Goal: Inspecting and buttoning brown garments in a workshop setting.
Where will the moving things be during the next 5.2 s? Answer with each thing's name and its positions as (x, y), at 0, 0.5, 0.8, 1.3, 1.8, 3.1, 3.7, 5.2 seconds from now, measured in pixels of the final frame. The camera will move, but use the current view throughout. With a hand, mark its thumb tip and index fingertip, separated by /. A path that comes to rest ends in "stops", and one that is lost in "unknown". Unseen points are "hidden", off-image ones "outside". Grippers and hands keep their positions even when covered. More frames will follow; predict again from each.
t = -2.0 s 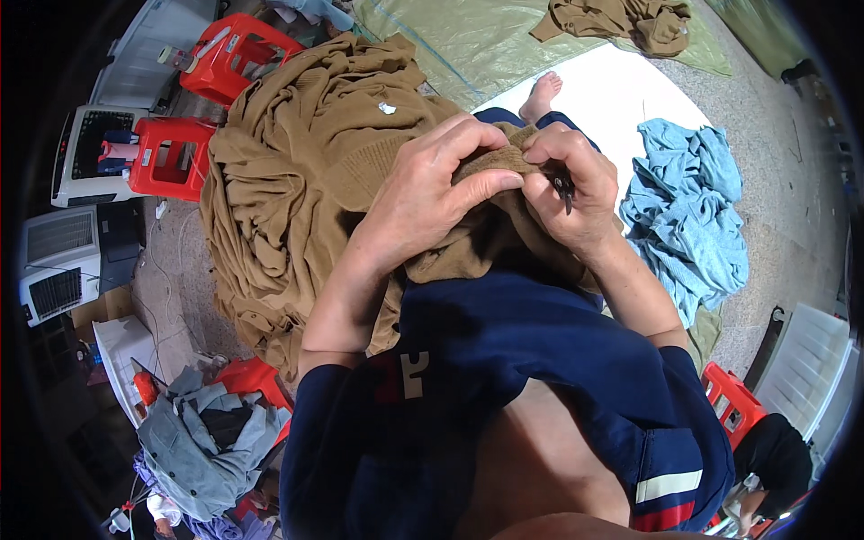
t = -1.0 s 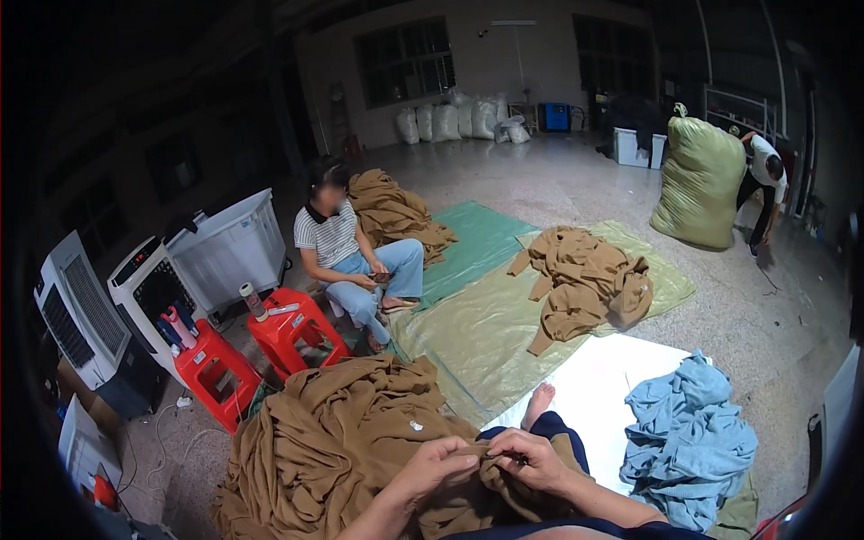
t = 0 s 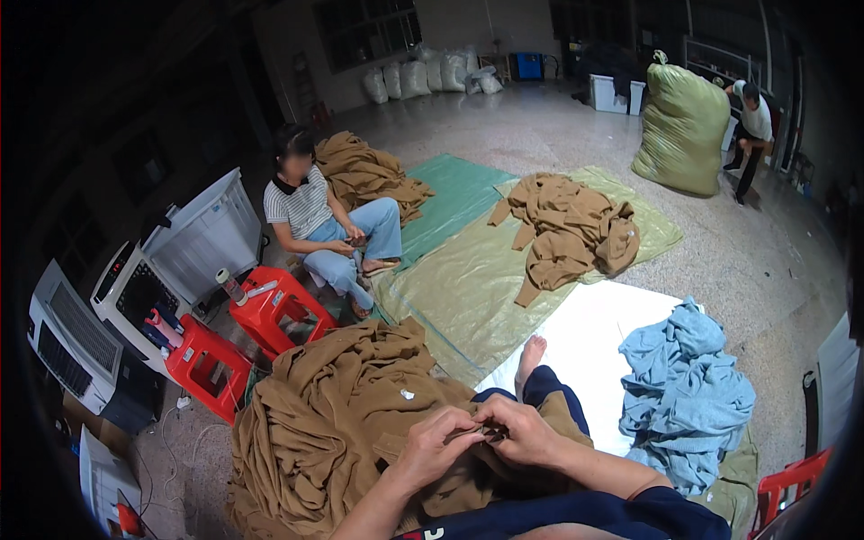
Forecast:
brown knit cardigan: (493, 466) (494, 444) (493, 445) (485, 463) (486, 444) (487, 428) (488, 468) (494, 446)
black thread snips: (497, 431) (511, 423) (525, 423) (528, 444) (547, 394) (524, 384) hidden (530, 433)
left hand: (478, 437)/(470, 426) (477, 418)/(478, 420) (486, 421)/(488, 407) (434, 444)/(419, 443) (406, 436)/(397, 425) (484, 384)/(478, 389) (467, 437)/(462, 436) (493, 409)/(485, 387)
right hand: (482, 435)/(480, 419) (499, 416)/(501, 409) (510, 404)/(513, 402) (527, 449)/(528, 435) (553, 397)/(547, 389) (503, 375)/(505, 366) (515, 422)/(504, 412) (502, 408)/(507, 398)

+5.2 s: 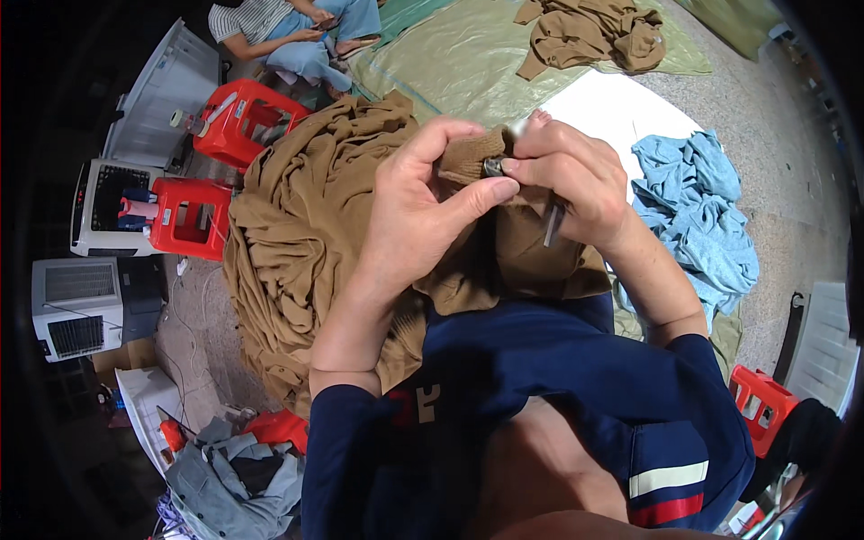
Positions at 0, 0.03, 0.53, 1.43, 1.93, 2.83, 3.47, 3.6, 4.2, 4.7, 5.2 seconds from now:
brown knit cardigan: (506, 236) (505, 238) (510, 232) (631, 0) (527, 39) stops
brown knit cardigan: hidden hidden hidden hidden (245, 271) (256, 260) (340, 243) (354, 228) (444, 255) (479, 256) (490, 257)
black thread snips: (553, 220) (548, 216) (548, 161) hidden hidden hidden (488, 208) hidden hidden hidden hidden
left hand: (503, 177)/(490, 144) (503, 182)/(488, 145) (483, 179)/(473, 164) (375, 243)/(370, 244) (246, 305)/(226, 319) (250, 278)/(251, 277) (559, 290)/(555, 274) (461, 225)/(452, 205) (453, 346)/(447, 346) (392, 254)/(391, 228) (401, 237)/(397, 221)
right hand: (513, 178)/(522, 164) (511, 179)/(520, 160) (501, 176)/(515, 155) (806, 154)/(801, 153) (574, 67)/(567, 71) (638, 165)/(636, 165) (487, 218)/(478, 212) (550, 186)/(543, 185) (683, 195)/(679, 189) (637, 242)/(637, 235) (647, 238)/(651, 233)

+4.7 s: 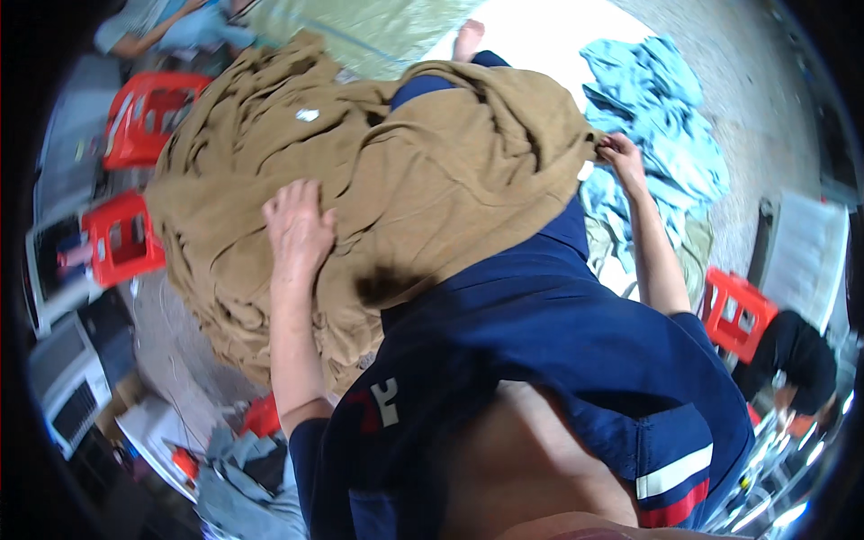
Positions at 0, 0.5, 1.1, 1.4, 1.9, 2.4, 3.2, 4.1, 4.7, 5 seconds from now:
brown knit cardigan: (425, 189) (438, 189) (391, 181) (379, 190) (357, 192) (378, 176) (401, 180) (400, 183) (412, 183) (401, 186)
black thread snips: hidden hidden (594, 93) hidden hidden hidden (550, 126) (510, 154) (472, 183) (455, 182)
left hand: (326, 211)/(318, 182) (332, 188)/(323, 171) (115, 289)/(123, 280) (144, 289)/(150, 283) (152, 299)/(146, 301) (366, 167)/(358, 158) (379, 153)/(384, 150) (87, 363)/(80, 293) (403, 117)/(415, 109) (422, 159)/(406, 135)
right hand: (599, 149)/(600, 142) (612, 146)/(616, 141) (572, 113)/(563, 107) (571, 164)/(568, 159) (527, 175)/(519, 159) (542, 182)/(534, 166) (530, 146)/(523, 135) (806, 167)/(814, 164) (449, 147)/(447, 139) (434, 147)/(434, 134)

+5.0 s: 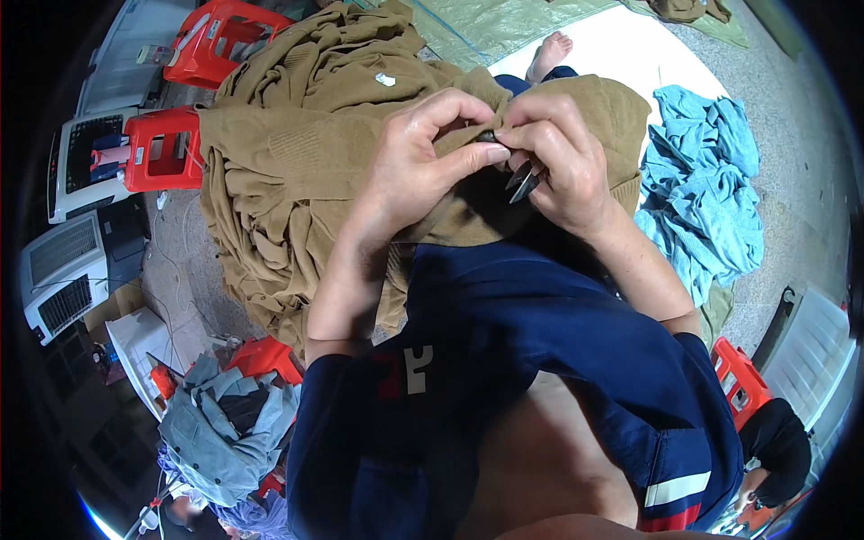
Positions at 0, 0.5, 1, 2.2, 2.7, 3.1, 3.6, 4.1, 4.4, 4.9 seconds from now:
brown knit cardigan: (473, 169) (472, 178) (483, 163) (480, 170) (478, 170) (479, 175) (475, 171) (484, 172) (491, 171) (474, 170)
black thread snips: (522, 181) (538, 166) (532, 140) (546, 218) (549, 165) (546, 164) (524, 193) (540, 166) (537, 175) (593, 166)
left hand: (497, 150)/(488, 124) (486, 165)/(476, 135) (445, 115)/(455, 97) (507, 135)/(504, 140) (507, 167)/(507, 140) (495, 155)/(492, 146) (499, 157)/(497, 149) (500, 175)/(492, 148) (492, 163)/(485, 154) (392, 162)/(394, 149)
right hand: (511, 142)/(516, 131) (507, 154)/(518, 142) (539, 136)/(538, 121) (528, 181)/(520, 165) (512, 163)/(513, 130) (515, 170)/(515, 149) (520, 172)/(509, 160) (516, 165)/(524, 155) (519, 164)/(529, 157) (598, 181)/(600, 161)

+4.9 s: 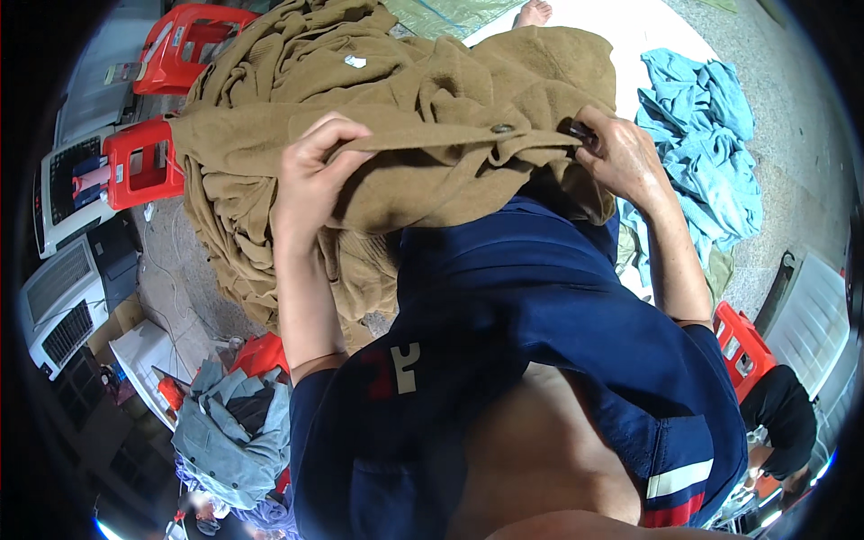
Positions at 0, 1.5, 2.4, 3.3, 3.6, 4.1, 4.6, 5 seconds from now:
brown knit cardigan: (452, 148) (466, 143) (476, 142) (474, 135) (451, 148) (452, 135) (464, 133) (462, 125)
black thread snips: (581, 134) (537, 152) (551, 122) (545, 151) (550, 139) (558, 165) (569, 212) (545, 208)
left hand: (363, 150)/(363, 137) (495, 162)/(488, 123) (490, 155)/(459, 148) (491, 145)/(452, 127) (393, 123)/(398, 102) (361, 144)/(347, 126) (491, 104)/(489, 93) (481, 125)/(473, 102)
right hand: (587, 149)/(588, 129) (490, 152)/(504, 118) (507, 144)/(515, 129) (503, 149)/(510, 138) (543, 143)/(549, 129) (586, 97)/(583, 61) (515, 148)/(527, 127) (497, 145)/(504, 132)

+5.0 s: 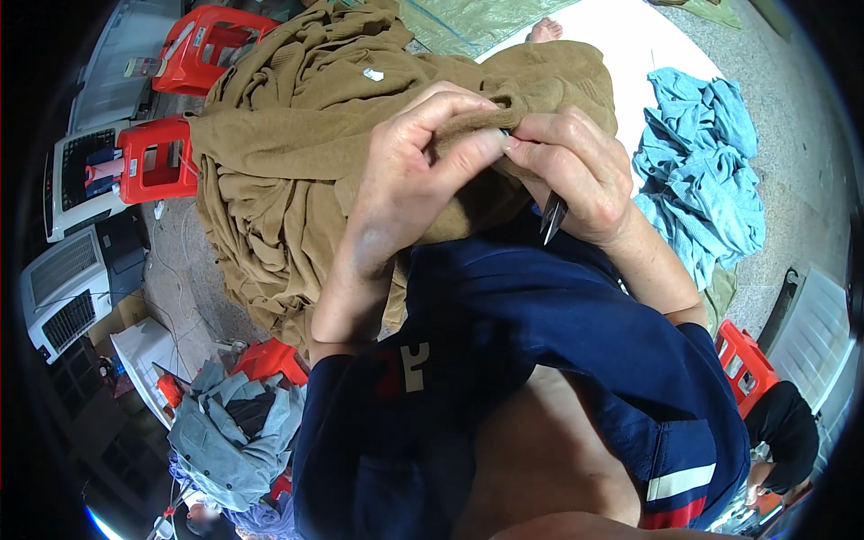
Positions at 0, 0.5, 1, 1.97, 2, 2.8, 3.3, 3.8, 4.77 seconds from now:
brown knit cardigan: (479, 135) (473, 145) (448, 112) (497, 138) (524, 125) outside outside outside hidden
brown knit cardigan: hidden hidden hidden hidden hidden (232, 194) (232, 194) (256, 207) (491, 138)
black thread snips: (553, 216) (550, 156) (530, 174) hidden hidden hidden (529, 87) (492, 132) hidden
left hand: (497, 137)/(489, 115) (504, 167)/(477, 142) (490, 168)/(493, 159) (417, 165)/(414, 135) (408, 162)/(402, 132) (296, 178)/(286, 172) (319, 158)/(305, 160) (293, 198)/(288, 205) outside
right hand: (510, 156)/(518, 144) (500, 162)/(506, 136) (520, 160)/(507, 123) (586, 96)/(572, 87) (616, 33)/(602, 31) outside (517, 107)/(512, 109) (478, 144)/(470, 143) (655, 183)/(629, 158)

